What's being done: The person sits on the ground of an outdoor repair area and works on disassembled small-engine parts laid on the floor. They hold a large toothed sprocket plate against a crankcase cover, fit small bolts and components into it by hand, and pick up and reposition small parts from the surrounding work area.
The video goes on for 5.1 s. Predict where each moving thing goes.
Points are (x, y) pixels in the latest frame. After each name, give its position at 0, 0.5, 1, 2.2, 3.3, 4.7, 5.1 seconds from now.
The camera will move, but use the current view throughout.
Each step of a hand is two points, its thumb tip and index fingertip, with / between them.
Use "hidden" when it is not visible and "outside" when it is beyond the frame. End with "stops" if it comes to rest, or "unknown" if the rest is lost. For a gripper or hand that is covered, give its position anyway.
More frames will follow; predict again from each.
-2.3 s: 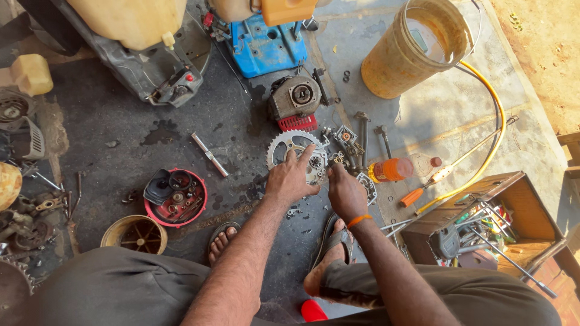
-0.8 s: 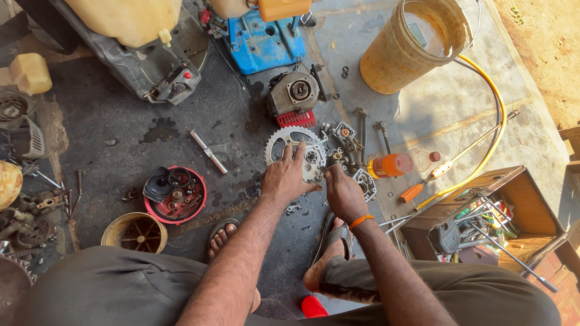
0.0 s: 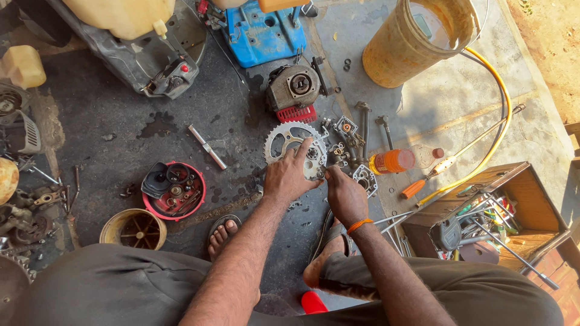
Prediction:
left hand: (323, 184)/(306, 134) (323, 185)/(305, 136) (322, 183)/(304, 136) (318, 184)/(308, 134) (310, 201)/(307, 144) (314, 197)/(304, 141) (315, 195)/(304, 140)
right hand: (327, 175)/(330, 174) (325, 177)/(329, 178) (327, 174)/(331, 175) (326, 178)/(326, 175) (324, 170)/(327, 170) (325, 169)/(328, 166) (330, 163)/(331, 162)

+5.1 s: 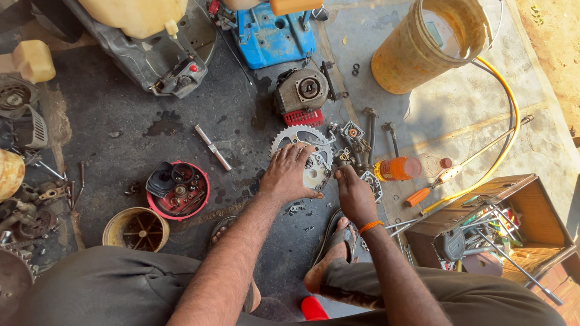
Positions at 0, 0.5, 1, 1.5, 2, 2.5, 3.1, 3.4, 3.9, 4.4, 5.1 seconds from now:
small green-handled screwdriver: (333, 172) (329, 170) (329, 173) (327, 171) (328, 175) (330, 175) (327, 182) (326, 186) (331, 189) (341, 204) (319, 214)
right hand: (335, 171)/(336, 169) (331, 175)/(335, 174) (332, 180)/(335, 177) (331, 179)/(337, 178) (332, 184)/(336, 181) (332, 179)/(335, 178) (330, 186)/(334, 186) (328, 187)/(332, 189) (322, 186)/(329, 188) (332, 202)/(338, 203) (309, 216)/(324, 217)

